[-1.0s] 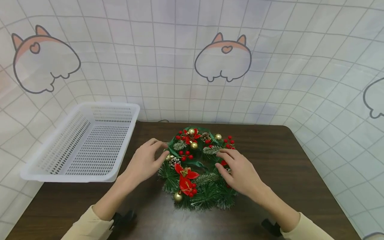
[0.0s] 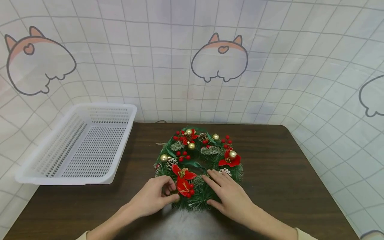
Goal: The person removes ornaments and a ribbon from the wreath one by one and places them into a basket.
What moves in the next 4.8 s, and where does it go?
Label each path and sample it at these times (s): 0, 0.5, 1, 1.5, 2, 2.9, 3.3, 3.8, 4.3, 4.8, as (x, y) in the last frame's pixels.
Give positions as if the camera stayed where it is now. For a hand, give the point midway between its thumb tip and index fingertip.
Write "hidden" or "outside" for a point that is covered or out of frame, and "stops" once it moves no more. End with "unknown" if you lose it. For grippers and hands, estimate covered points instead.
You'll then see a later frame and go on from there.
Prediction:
green Christmas wreath: (199, 169) (199, 166) (198, 162) stops
small gold ball ornament: (176, 195) (177, 193) (172, 184) (173, 180) (175, 180) (183, 175) (177, 163) (161, 147) (145, 132) (125, 121)
left hand: (178, 190) (178, 192) (174, 183) (176, 179) (178, 178) (186, 174) (180, 163) (165, 147) (149, 133) (131, 121)
right hand: (204, 186) (203, 181) (201, 175) (199, 175) unknown

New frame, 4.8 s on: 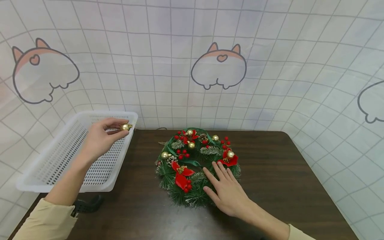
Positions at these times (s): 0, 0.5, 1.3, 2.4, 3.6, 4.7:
small gold ball ornament: (125, 127) (116, 122) (112, 121) (116, 135) (119, 146) (118, 147)
left hand: (131, 127) (122, 123) (117, 121) (121, 135) (121, 142) (137, 123)

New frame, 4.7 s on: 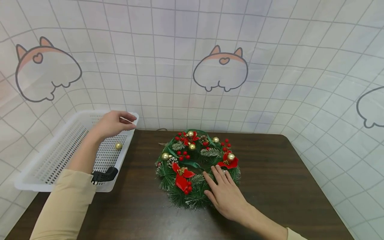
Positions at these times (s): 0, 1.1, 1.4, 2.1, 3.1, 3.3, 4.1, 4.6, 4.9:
small gold ball ornament: (165, 157) (165, 157) (165, 157) (166, 156) (170, 154) (173, 155) (179, 157) (182, 155) (183, 154)
left hand: (138, 123) (162, 141) (166, 147) (168, 154) (173, 153) (175, 153) (181, 155) (184, 154) (185, 154)

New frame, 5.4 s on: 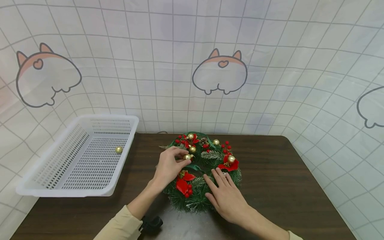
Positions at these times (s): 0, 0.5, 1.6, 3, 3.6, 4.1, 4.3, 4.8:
small gold ball ornament: (187, 157) (184, 152) (146, 128) (121, 122) (115, 125) (115, 128) (115, 130) (118, 135)
left hand: (189, 157) (186, 150) (150, 127) (125, 121) (120, 124) (120, 127) (120, 128) (122, 133)

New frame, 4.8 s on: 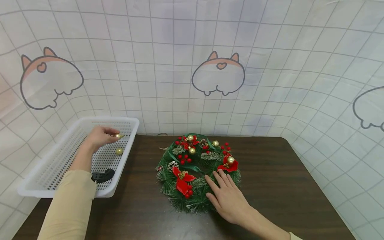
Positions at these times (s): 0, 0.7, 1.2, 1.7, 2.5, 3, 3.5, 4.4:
small gold ball ornament: (118, 136) (119, 143) (123, 143) (126, 140) stops
left hand: (122, 135) (123, 141) (124, 142) (125, 136) (135, 128) (144, 129) (147, 130) (155, 135)

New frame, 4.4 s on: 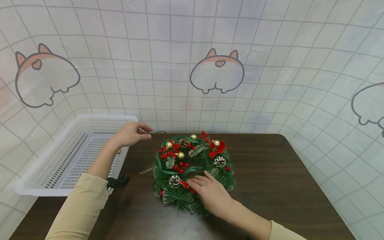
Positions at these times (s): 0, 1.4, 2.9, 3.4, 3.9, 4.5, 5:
small gold ball ornament: (169, 145) (159, 164) (161, 167) (163, 165) (160, 159) (150, 150) (137, 143)
left hand: (153, 133) (161, 162) (163, 166) (165, 165) (162, 159) (152, 150) (141, 143)

